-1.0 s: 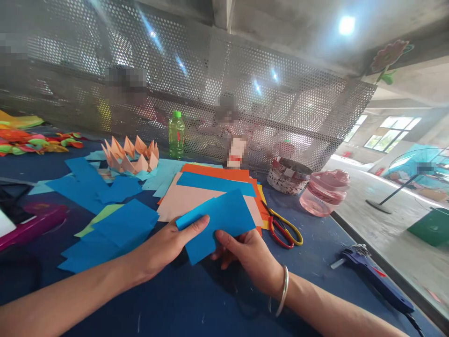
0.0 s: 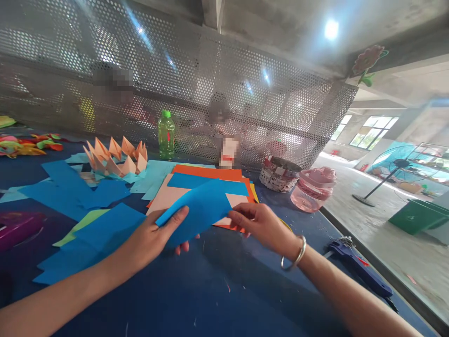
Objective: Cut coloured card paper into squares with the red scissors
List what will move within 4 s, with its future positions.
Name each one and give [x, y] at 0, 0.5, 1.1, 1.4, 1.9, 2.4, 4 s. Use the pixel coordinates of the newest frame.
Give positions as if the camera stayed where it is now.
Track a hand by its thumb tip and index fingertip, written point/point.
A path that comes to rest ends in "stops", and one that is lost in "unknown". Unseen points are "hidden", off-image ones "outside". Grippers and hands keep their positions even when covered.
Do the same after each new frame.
red and yellow scissors: [268, 221] [268, 219] [275, 199] [253, 218] [238, 232] [227, 247] [228, 252]
small blue card sheets: [198, 215] [189, 204] [184, 201] [184, 200] [178, 197] [182, 199] [188, 206]
right hand: [231, 214]/[231, 225] [273, 224]/[267, 212] [276, 206]/[269, 193] [247, 211]/[245, 206] [227, 222]/[229, 231] [215, 249]/[220, 244] [207, 255]/[217, 250]

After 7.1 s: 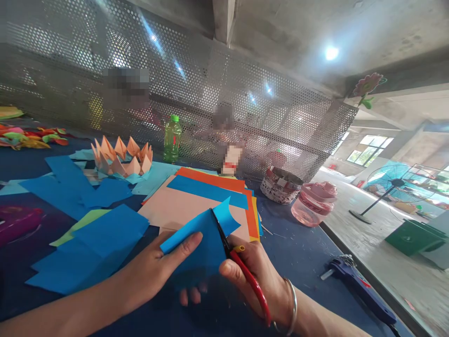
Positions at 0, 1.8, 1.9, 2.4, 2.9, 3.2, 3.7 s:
small blue card sheets: [199, 245] [225, 224] [227, 222] [228, 223] [225, 224] [217, 235] [127, 228]
blue card offcut: hidden [204, 237] [206, 238] [198, 223] [120, 192] hidden hidden
left hand: [214, 238]/[211, 258] [207, 225]/[204, 227] [205, 225]/[202, 225] [192, 219]/[196, 216] [154, 178]/[159, 173] [220, 228]/[221, 232] [129, 210]/[130, 209]

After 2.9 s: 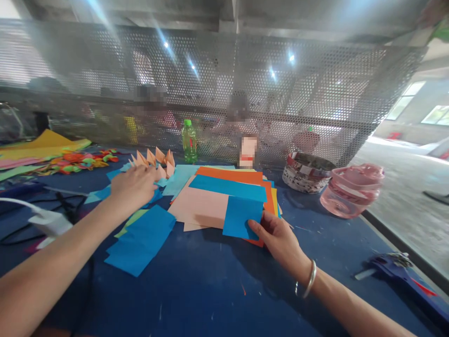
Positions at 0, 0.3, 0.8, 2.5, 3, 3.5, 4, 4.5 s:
red and yellow scissors: hidden [278, 225] [278, 225] [278, 225] [278, 225] [288, 236] [286, 206] [298, 198]
small blue card sheets: [243, 217] [236, 226] [164, 220] [130, 199] [150, 218] [158, 225] stops
left hand: [174, 182]/[178, 176] [230, 225]/[233, 227] [159, 209]/[161, 208] [136, 197]/[138, 185] [151, 219]/[144, 198] [199, 179]/[197, 175] [209, 179]/[209, 175] [212, 176]/[212, 171]
right hand: [249, 221]/[251, 226] [244, 225]/[249, 238] [241, 231]/[238, 243] [240, 237]/[233, 241] [264, 223]/[263, 229] [277, 232]/[287, 230] [287, 215]/[286, 205] [287, 195]/[287, 190]

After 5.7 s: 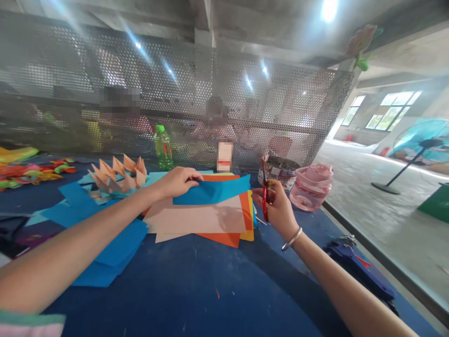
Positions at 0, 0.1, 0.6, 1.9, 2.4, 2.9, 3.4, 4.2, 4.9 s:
red and yellow scissors: [266, 195] [261, 197] [241, 215] [237, 217] [238, 217] [238, 216] [234, 226] [228, 229] [228, 228]
long blue card strip: [212, 191] [211, 201] [212, 222] [225, 224] [225, 223] [219, 225] [226, 236] [224, 240] [225, 235]
blue card square: hidden hidden hidden [112, 235] [138, 236] [193, 231] [209, 247] stops
left hand: [200, 183]/[203, 183] [203, 190]/[209, 192] [183, 211]/[188, 214] [120, 215]/[120, 217] [146, 213]/[148, 220] [198, 215]/[202, 216] [219, 243]/[221, 216] [219, 247]/[227, 242] [221, 247]/[224, 238]
right hand: [254, 196]/[261, 186] [249, 200]/[257, 187] [242, 216]/[240, 205] [243, 221]/[237, 210] [243, 220]/[237, 209] [235, 220]/[236, 209] [228, 230]/[231, 217] [225, 233]/[228, 220] [222, 234]/[226, 220]

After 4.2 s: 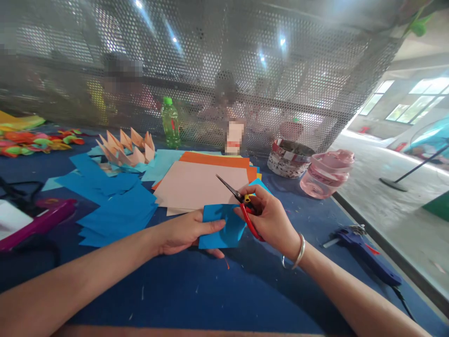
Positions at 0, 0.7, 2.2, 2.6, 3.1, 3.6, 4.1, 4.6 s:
red and yellow scissors: [243, 205] [243, 206] [239, 227] [238, 224] [236, 224] [238, 226] [239, 223] hidden
long blue card strip: [235, 217] [236, 213] [209, 173] [214, 178] [213, 178] [216, 180] [216, 184] [221, 188]
blue card square: [217, 227] [218, 225] [190, 186] [195, 192] [195, 192] [196, 193] [199, 196] [202, 201]
left hand: [230, 223]/[237, 220] [232, 223]/[234, 216] [205, 178]/[206, 193] [208, 183]/[210, 198] [209, 183]/[211, 198] [209, 184]/[211, 198] [211, 189]/[212, 205] [216, 192]/[215, 205]
right hand: [236, 211]/[239, 198] [233, 211]/[238, 198] [220, 223]/[222, 226] [220, 224]/[222, 225] [220, 221]/[223, 226] stops

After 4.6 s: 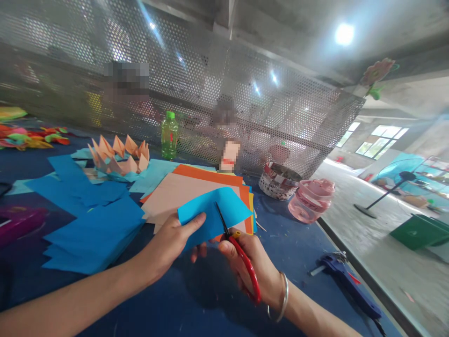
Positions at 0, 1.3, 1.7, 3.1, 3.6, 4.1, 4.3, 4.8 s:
red and yellow scissors: hidden [239, 246] [240, 245] [242, 191] [251, 200] [267, 219] stops
long blue card strip: [220, 209] [232, 207] [235, 205] [234, 224] [221, 220] [220, 232] [220, 234] [219, 235]
blue card square: [200, 221] [207, 236] [209, 237] [203, 233] [135, 201] [116, 219] [117, 221] [121, 216]
left hand: [215, 213]/[212, 226] [221, 226]/[220, 240] [222, 230]/[222, 248] [213, 233]/[209, 228] [132, 206]/[133, 194] [130, 206]/[121, 195] [133, 217]/[128, 203] [137, 206]/[137, 200]

